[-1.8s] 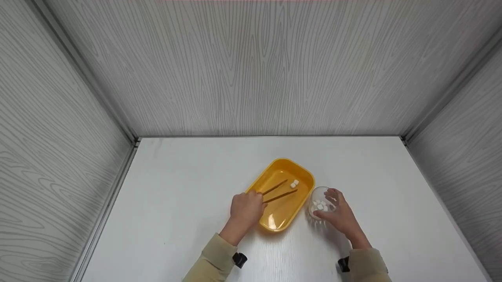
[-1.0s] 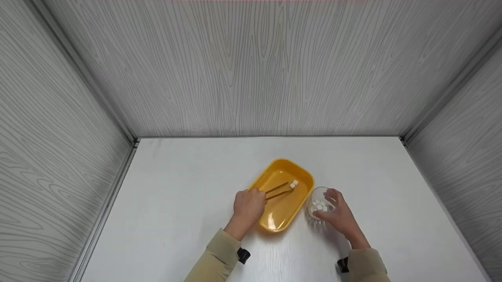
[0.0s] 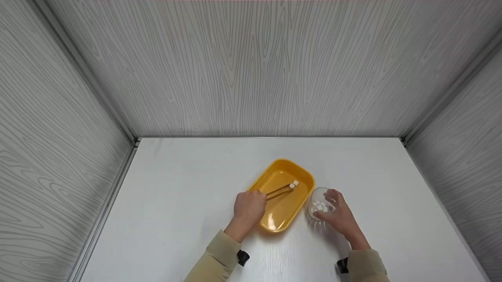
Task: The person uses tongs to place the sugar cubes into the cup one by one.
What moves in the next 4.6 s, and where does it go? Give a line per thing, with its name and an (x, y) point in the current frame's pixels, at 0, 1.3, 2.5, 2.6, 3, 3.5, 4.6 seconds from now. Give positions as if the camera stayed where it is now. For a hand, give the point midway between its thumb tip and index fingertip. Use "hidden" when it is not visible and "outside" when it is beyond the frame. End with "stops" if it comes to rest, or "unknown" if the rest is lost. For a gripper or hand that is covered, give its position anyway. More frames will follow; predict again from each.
metal tongs: (271, 194) (264, 196) (264, 195) (266, 195) (276, 198) (289, 206) (269, 198)
white sugar cube: (292, 186) (287, 184) (290, 178) (293, 178) (307, 181) (325, 192) hidden
left hand: (257, 200) (253, 201) (253, 199) (255, 199) (265, 200) (278, 207) (259, 201)

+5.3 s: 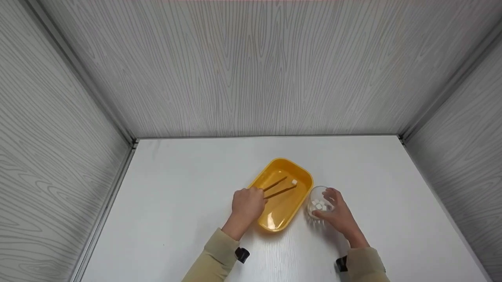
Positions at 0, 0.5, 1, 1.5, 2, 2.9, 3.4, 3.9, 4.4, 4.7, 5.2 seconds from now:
metal tongs: (270, 192) (273, 191) (274, 191) (276, 190) (276, 190) (272, 193) (272, 196) (280, 196) (290, 204) (286, 202) (259, 192)
white sugar cube: (294, 182) (294, 182) (294, 182) (295, 182) (294, 182) (293, 184) (297, 184) (309, 181) (324, 192) hidden hidden
left hand: (260, 197) (263, 195) (263, 194) (262, 193) (262, 192) (261, 197) (261, 199) (268, 196) (278, 204) (274, 204) (250, 194)

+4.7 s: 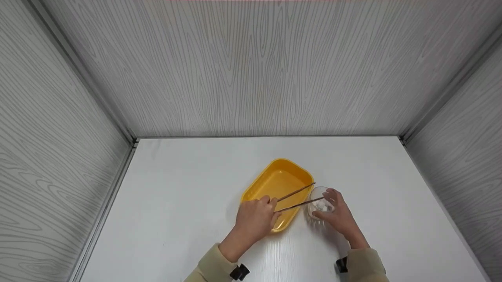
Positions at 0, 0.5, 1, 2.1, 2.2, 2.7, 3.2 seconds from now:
metal tongs: (286, 202) (260, 192) (232, 189) (214, 192) stops
left hand: (274, 204) (251, 194) (223, 191) (203, 196) (204, 197) (204, 198) (207, 200)

